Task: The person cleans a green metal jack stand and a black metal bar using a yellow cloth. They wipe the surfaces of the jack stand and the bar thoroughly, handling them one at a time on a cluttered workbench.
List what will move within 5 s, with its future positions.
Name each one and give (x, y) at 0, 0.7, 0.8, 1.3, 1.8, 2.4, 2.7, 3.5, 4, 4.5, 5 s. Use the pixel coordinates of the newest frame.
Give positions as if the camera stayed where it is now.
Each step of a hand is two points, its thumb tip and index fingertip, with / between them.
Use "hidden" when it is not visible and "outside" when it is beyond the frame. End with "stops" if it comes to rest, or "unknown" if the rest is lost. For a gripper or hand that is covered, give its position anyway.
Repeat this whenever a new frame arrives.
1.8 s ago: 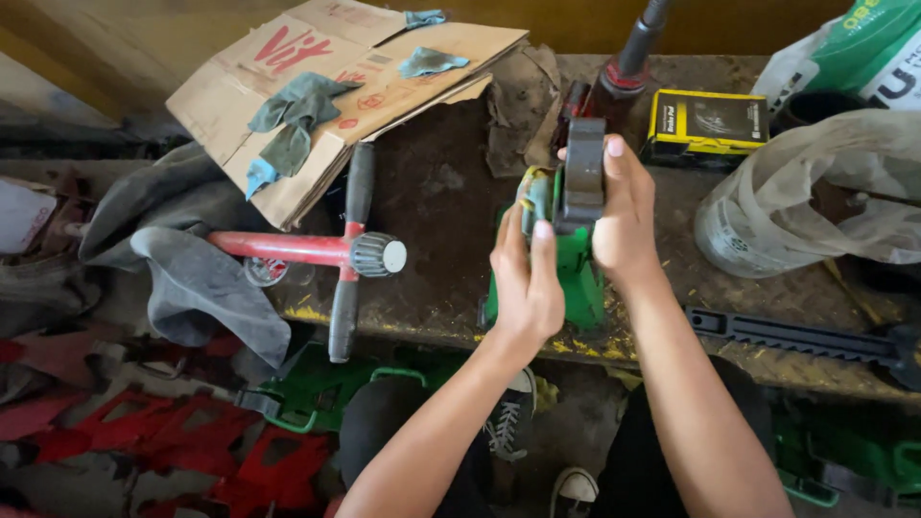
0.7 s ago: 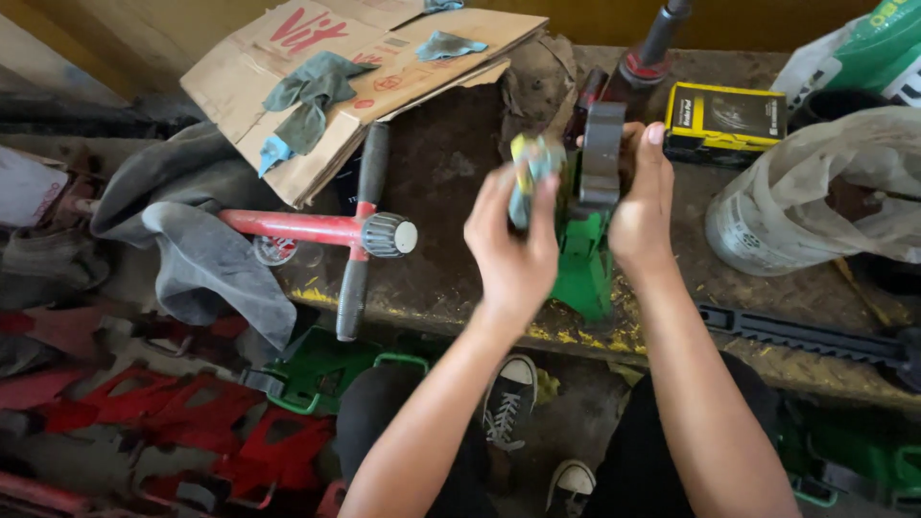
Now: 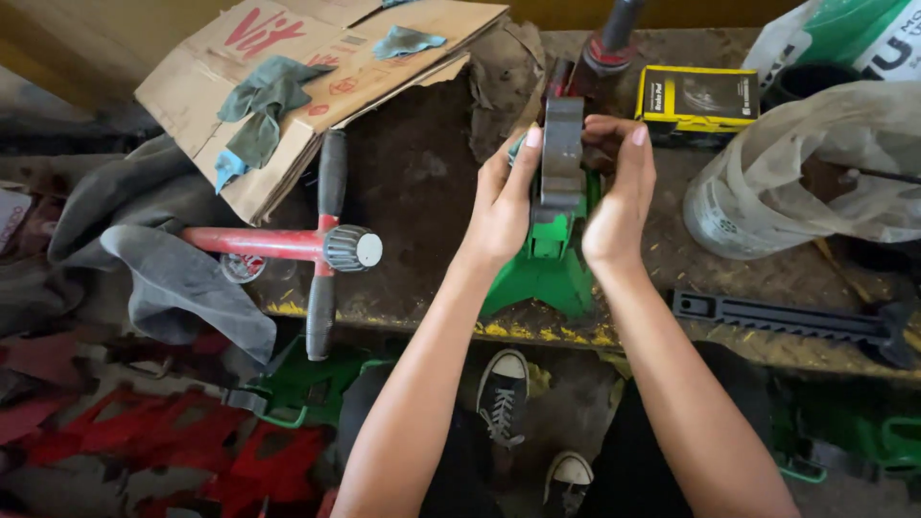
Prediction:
yellow and blue cloth: (517, 150) (516, 224) (515, 229) (535, 234) (505, 219) (504, 176) (502, 179) (478, 271) (486, 198) (508, 238) (508, 248)
left hand: (535, 132)/(554, 140) (576, 257)/(514, 216) (591, 268)/(526, 226) (603, 279)/(558, 226) (558, 277)/(518, 211) (502, 181)/(501, 186) (500, 189)/(506, 188) (517, 320)/(485, 284) (517, 229)/(509, 222) (534, 277)/(509, 247) (519, 272)/(501, 240)
right hand: (644, 133)/(595, 133) (645, 137)/(596, 139) (646, 142)/(600, 141) (661, 137)/(616, 139) (660, 132)/(618, 137) (654, 135)/(614, 139) (651, 134)/(612, 139) (656, 136)/(621, 141) (655, 133)/(619, 139) (646, 135)/(617, 143) (599, 272)/(608, 259)

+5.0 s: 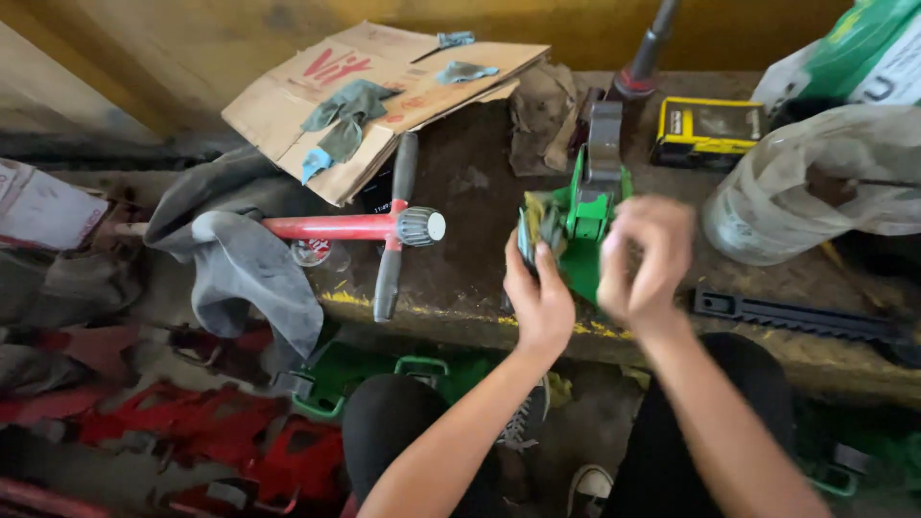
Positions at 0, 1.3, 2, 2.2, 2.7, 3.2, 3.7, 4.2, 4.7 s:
yellow and blue cloth: (538, 227) (598, 271) (632, 183) (625, 240) (612, 282) (609, 265) (607, 261) (491, 280) (632, 192)
left hand: (548, 246)/(532, 222) (603, 167)/(577, 148) (614, 172)/(579, 143) (613, 175)/(579, 147) (611, 179)/(574, 149) (604, 179)/(565, 147) (602, 180)/(568, 148) (566, 167)/(572, 158) (579, 154)/(580, 153)
right hand: (614, 232)/(621, 220) (567, 277)/(584, 257) (626, 193)/(628, 186) (621, 240)/(629, 232) (618, 296)/(627, 268) (579, 295)/(619, 271) (522, 305)/(541, 264) (550, 325)/(521, 301) (630, 183)/(624, 157)

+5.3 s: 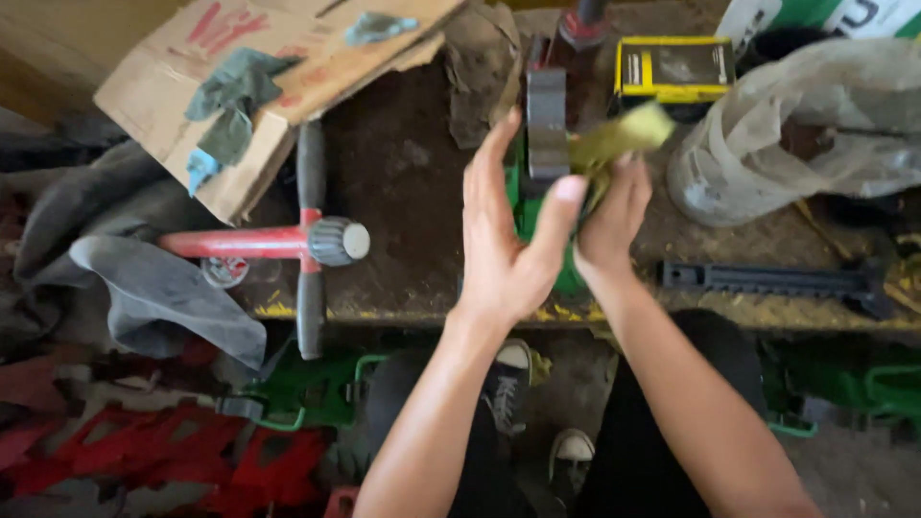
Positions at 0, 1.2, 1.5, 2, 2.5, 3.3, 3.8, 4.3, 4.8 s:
yellow and blue cloth: (612, 147) (606, 171) (608, 167) (591, 164) (592, 161) (580, 281) outside outside outside
black toothed metal bar with saddle: (547, 124) (544, 157) (546, 147) (529, 69) (421, 99) outside outside outside (726, 400)
left hand: (562, 178)/(507, 118) (581, 162)/(548, 136) (583, 146)/(564, 129) (585, 67)/(537, 33) (166, 428)/(172, 339) outside outside outside (658, 236)/(755, 281)
right hand: (624, 152)/(601, 138) (576, 164)/(583, 142) (573, 167)/(577, 146) (561, 165)/(562, 148) (565, 166)/(561, 154) (617, 235)/(596, 239) outside outside outside

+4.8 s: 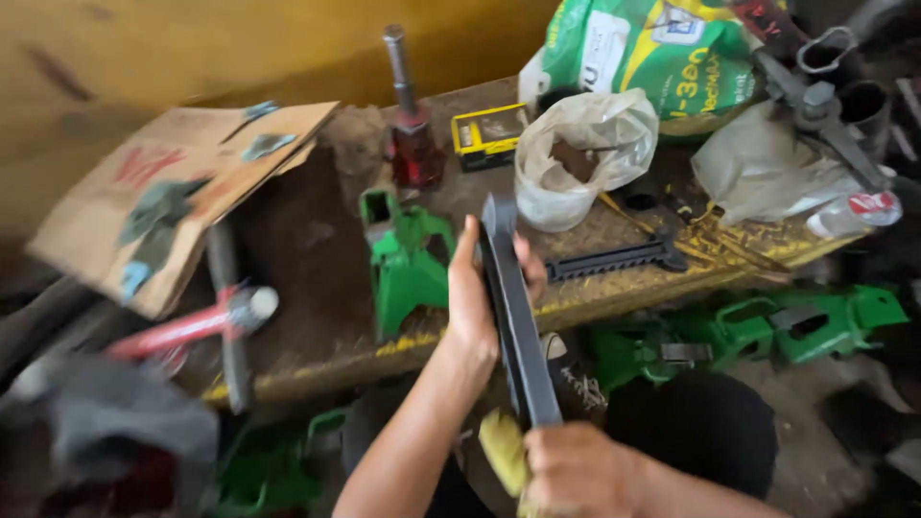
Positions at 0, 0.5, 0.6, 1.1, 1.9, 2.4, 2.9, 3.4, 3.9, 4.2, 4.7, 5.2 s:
yellow and blue cloth: (505, 453) (481, 277) (493, 243) (533, 261) (552, 254) (587, 279) (544, 259) (550, 260) (576, 250) (572, 252) (573, 257) (577, 262)
black toothed metal bar with saddle: (517, 317) (499, 372) (506, 373) (537, 377) (521, 356) (519, 367) (541, 300) (541, 305) (543, 284) (545, 297) (553, 301) (542, 278)
left hand: (458, 222)/(511, 238) (479, 254)/(515, 264) (483, 269)/(519, 274) (525, 270)/(564, 316) (516, 257)/(551, 300) (522, 270)/(546, 309) (505, 266)/(531, 253) (508, 259)/(546, 258) (566, 284)/(531, 231) (559, 317)/(529, 231) (565, 318)/(540, 241) (550, 301)/(543, 235)
right hand: (545, 515)/(544, 506) (480, 324)/(480, 301) (483, 291)/(488, 272) (531, 252)/(538, 238) (559, 250)/(558, 241) (557, 282)/(582, 268) (549, 273)/(545, 234) (541, 286)/(542, 257) (560, 243)/(573, 236) (549, 251)/(558, 251) (559, 237)/(563, 245) (611, 233)/(567, 236)

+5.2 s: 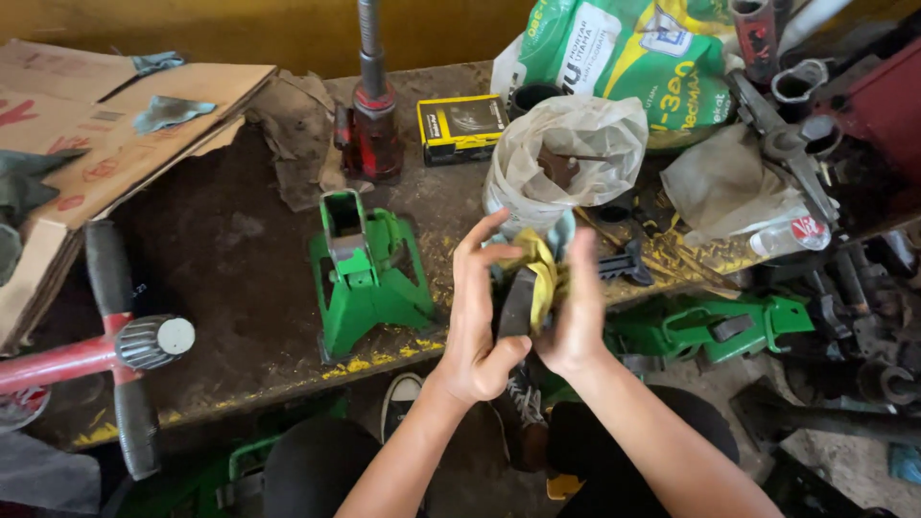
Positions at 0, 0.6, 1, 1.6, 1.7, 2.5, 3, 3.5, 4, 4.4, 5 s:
yellow and blue cloth: (540, 270) (541, 270) (498, 275) (443, 280) (465, 279) (488, 378) (490, 282) (536, 268) (556, 265) (551, 245) (472, 310)
black toothed metal bar with saddle: (515, 308) (513, 303) (507, 299) (504, 319) (513, 335) (363, 381) (413, 379) (470, 323) (500, 273) (498, 280) (427, 262)
left hand: (529, 340)/(509, 252) (534, 334)/(536, 250) (521, 331)/(528, 250) (515, 343)/(523, 271) (520, 360)/(529, 287) (305, 409)/(377, 315) (397, 406)/(448, 321) (481, 346)/(482, 272) (510, 280)/(457, 219) (526, 293)/(482, 221) (433, 266)/(416, 214)
right hand: (576, 237)/(526, 240) (566, 256)/(522, 243) (499, 284)/(493, 274) (488, 304)/(477, 303) (502, 302)/(486, 308) (451, 340)/(450, 363) (469, 284)/(485, 313) (550, 249)/(525, 258) (560, 258)/(541, 240) (563, 269)/(552, 231) (472, 328)/(476, 308)

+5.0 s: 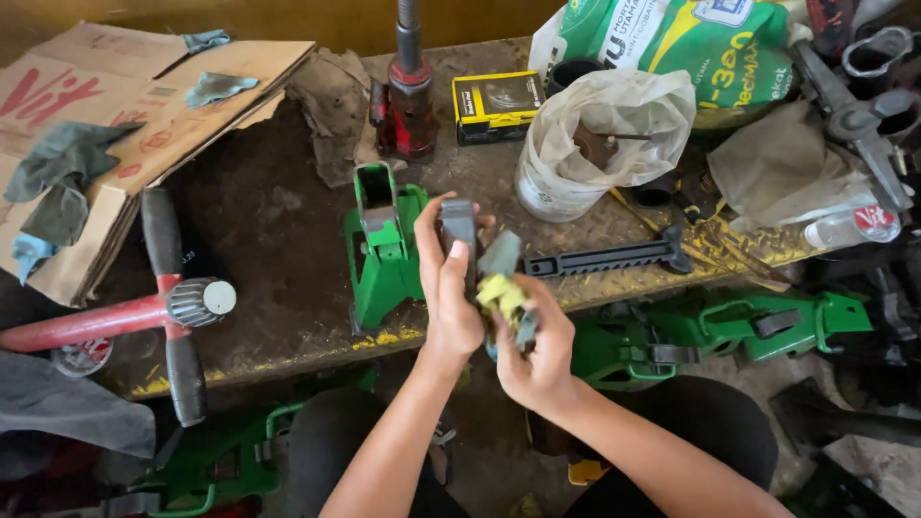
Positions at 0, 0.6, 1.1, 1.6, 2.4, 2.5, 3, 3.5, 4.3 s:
yellow and blue cloth: (502, 291) (542, 268) (526, 253) (522, 258) (508, 269) (508, 266) (511, 264) (532, 255) (547, 285)
black toothed metal bar with saddle: (460, 242) (513, 259) (487, 253) (497, 261) (477, 270) (481, 266) (475, 261) (449, 273) (437, 273)
left hand: (466, 245)/(452, 195) (532, 284)/(507, 222) (506, 265)/(476, 215) (519, 280)/(494, 218) (486, 281)/(485, 226) (491, 278)/(487, 224) (488, 272)/(485, 221) (411, 290)/(438, 233) (306, 280)/(364, 227)
right hand: (502, 309)/(506, 289) (550, 325)/(550, 274) (539, 291)/(557, 254) (529, 301)/(528, 262) (522, 304)/(514, 273) (525, 304)/(511, 271) (523, 300)/(519, 268) (537, 269)/(540, 246) (547, 238)/(531, 248)

